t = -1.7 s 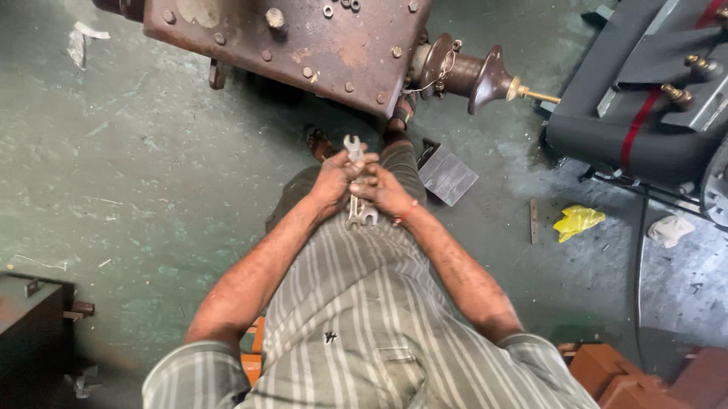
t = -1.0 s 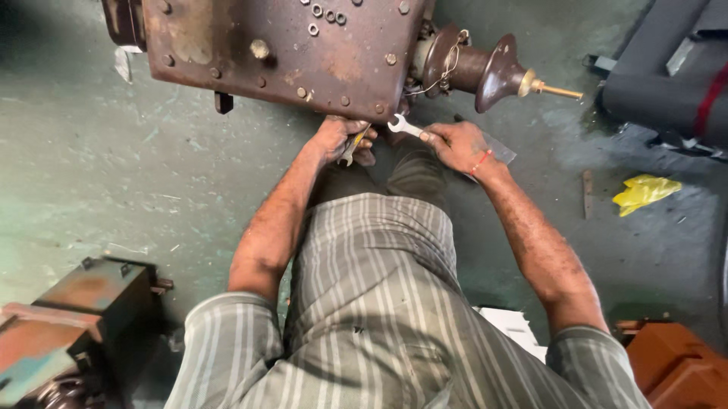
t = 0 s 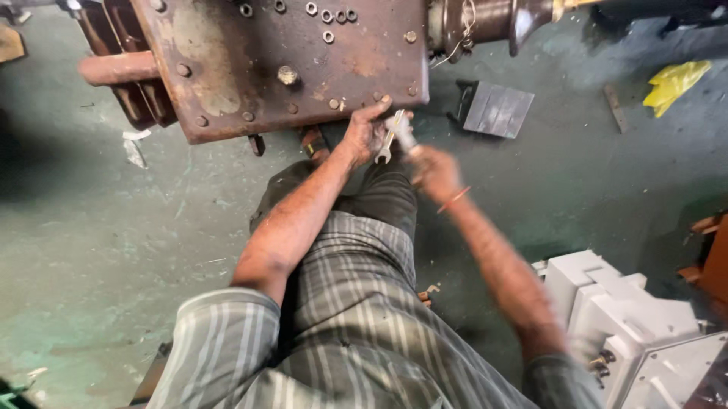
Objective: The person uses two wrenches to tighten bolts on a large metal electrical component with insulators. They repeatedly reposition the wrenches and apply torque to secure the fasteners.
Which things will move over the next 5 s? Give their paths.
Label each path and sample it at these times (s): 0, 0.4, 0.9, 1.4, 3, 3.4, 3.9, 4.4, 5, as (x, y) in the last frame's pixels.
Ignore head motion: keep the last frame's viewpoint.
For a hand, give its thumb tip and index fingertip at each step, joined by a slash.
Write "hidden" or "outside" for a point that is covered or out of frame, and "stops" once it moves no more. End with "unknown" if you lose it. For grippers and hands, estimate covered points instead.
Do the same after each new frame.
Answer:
small open-ended wrench with yellow stripe: (390, 135) (386, 137) (392, 129) (383, 138) hidden (379, 138) (381, 137) (389, 131) (377, 143)
large silver open-ended wrench: (409, 144) (432, 104) (417, 115) (427, 143) (401, 116) (428, 136) (422, 116) (409, 124) (463, 150)
left hand: (388, 96)/(404, 101) (379, 104)/(394, 105) (387, 88)/(398, 93) (377, 102)/(390, 108) unknown
right hand: (414, 151)/(408, 156) (436, 109)/(437, 109) (412, 125)/(423, 133) (428, 150)/(434, 148) (395, 126)/(406, 132) (425, 147)/(443, 156) (420, 126)/(442, 133) (407, 133)/(417, 132) (462, 161)/(480, 163)

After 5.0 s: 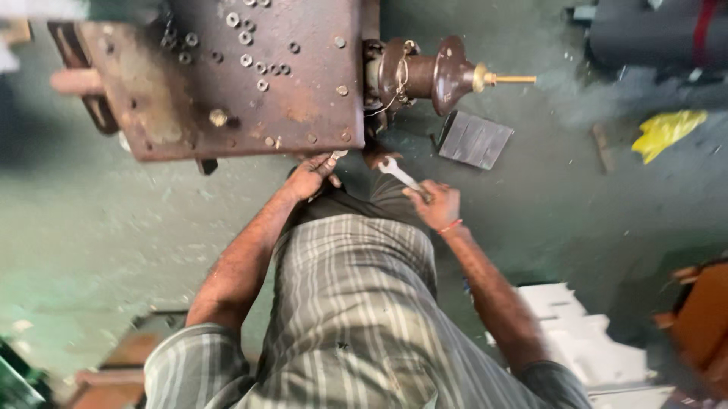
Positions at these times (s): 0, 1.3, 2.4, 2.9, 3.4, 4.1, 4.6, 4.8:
small open-ended wrench with yellow stripe: (330, 162) (379, 119) (380, 137) (381, 97) (380, 90) (375, 96) stops
large silver open-ended wrench: (407, 181) (442, 18) (403, 27) (398, 3) (323, 23) (325, 25) (385, 26) outside
left hand: (333, 164)/(343, 161) (366, 108)/(357, 97) (373, 132)/(359, 121) (375, 95)/(363, 76) (380, 92)/(373, 70) (362, 107)/(348, 85) (358, 96)/(346, 75) (354, 99)/(345, 72)
right hand: (405, 192)/(423, 196) (465, 22)/(458, 5) (421, 31)/(443, 5) outside outside outside (405, 20)/(416, 17) outside

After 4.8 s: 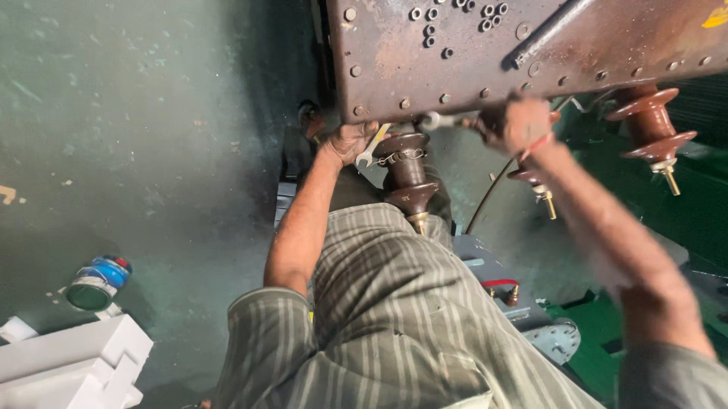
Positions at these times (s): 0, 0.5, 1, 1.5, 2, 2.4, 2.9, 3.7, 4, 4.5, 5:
small open-ended wrench with yellow stripe: (377, 140) (378, 141) (381, 141) (373, 137) (357, 135) (366, 129) (367, 140) (369, 131) (363, 130) (361, 144) (363, 127)
large silver open-ended wrench: (455, 120) (434, 90) (455, 126) (435, 88) (410, 96) (400, 111) (432, 111) (410, 115) (407, 119) (422, 102) (429, 111)
left hand: (376, 122)/(390, 107) (374, 104)/(368, 109) (376, 104)/(372, 107) (364, 96)/(368, 103) (344, 91)/(358, 89) (353, 82)/(372, 97) (352, 103)/(372, 111) (353, 92)/(381, 94) (349, 87)/(372, 98) (343, 109)/(358, 119) (350, 85)/(379, 90)
right hand: (473, 126)/(492, 122) (446, 76)/(465, 69) (463, 131)/(478, 125) (445, 84)/(444, 66) (423, 103)/(440, 91) (406, 132)/(418, 138) (445, 118)/(456, 106) (426, 117)/(436, 116) (418, 131)/(428, 140) (433, 105)/(441, 92) (427, 114)/(432, 117)

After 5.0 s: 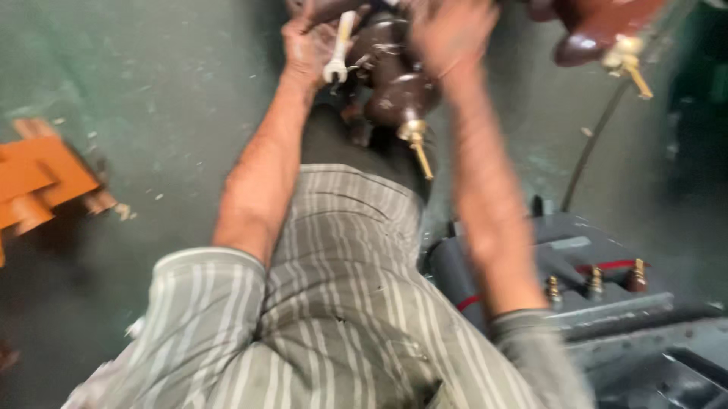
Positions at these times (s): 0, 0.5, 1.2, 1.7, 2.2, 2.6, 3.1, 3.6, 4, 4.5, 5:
small open-ended wrench with yellow stripe: (341, 43) (351, 75) (341, 58) (337, 51) (351, 90) (346, 85) (330, 50) (333, 38) (349, 68) (311, 105) (439, 109)
large silver open-ended wrench: outside (425, 3) outside (383, 12) outside outside outside (404, 8) (408, 14) (473, 83) outside
left hand: outside (320, 39)/(347, 48) (305, 5)/(347, 11) outside/(343, 11) (325, 60)/(344, 60) (316, 51)/(345, 60) outside outside (341, 47)/(350, 49) (310, 108)/(320, 92) (445, 81)/(434, 54)
right hand: (416, 2)/(429, 11) (425, 12)/outside outside (397, 27)/(415, 37) outside outside unknown

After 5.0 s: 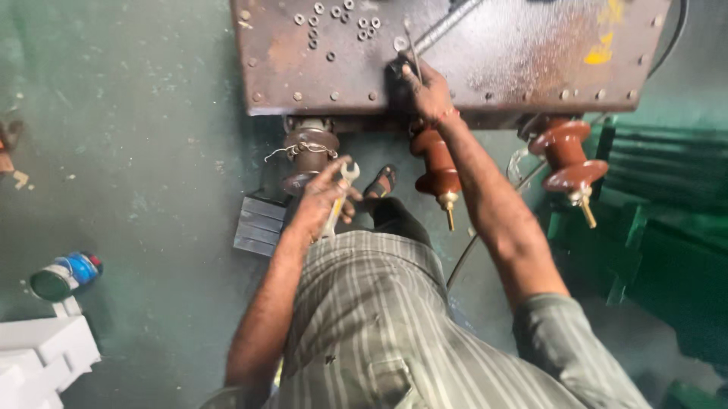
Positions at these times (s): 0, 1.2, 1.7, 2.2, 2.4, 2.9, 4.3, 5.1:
small open-ended wrench with yellow stripe: (340, 199) (365, 141) (364, 136) (369, 136) (369, 134) (372, 134) (368, 139) (369, 133)
large silver open-ended wrench: (413, 53) (393, 105) (382, 96) (380, 96) (389, 92) (380, 78) (375, 94) (412, 82)
left hand: (346, 183)/(347, 162) (352, 115)/(349, 110) (323, 111)/(332, 122) (335, 106)/(344, 104) (335, 105)/(345, 103) (333, 102)/(345, 102) (327, 102)/(342, 104) (327, 92)/(347, 90)
right hand: (402, 65)/(404, 59) (401, 107)/(404, 97) (398, 95)/(404, 82) (403, 108)/(395, 89) (416, 76)/(409, 79) (406, 44)/(402, 50) (401, 82)/(403, 68) (399, 103)/(419, 102)

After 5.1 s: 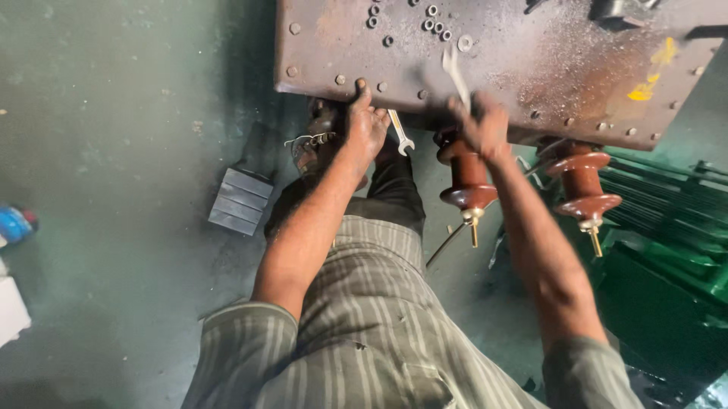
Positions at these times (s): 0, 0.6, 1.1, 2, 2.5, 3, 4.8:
large silver open-ended wrench: (458, 82) (430, 74) (400, 81) (416, 92) (397, 81) (384, 111) (383, 114)
left hand: (362, 74)/(381, 74) (362, 88)/(378, 87) (359, 80)/(377, 84) (363, 90)/(378, 90) (378, 83)/(376, 80) unknown
right hand: (441, 102)/(460, 105) (427, 82)/(433, 62) (413, 70)/(409, 58) (443, 88)/(451, 77) (421, 76)/(426, 63) (387, 129)/(396, 138) (378, 127)/(392, 135)

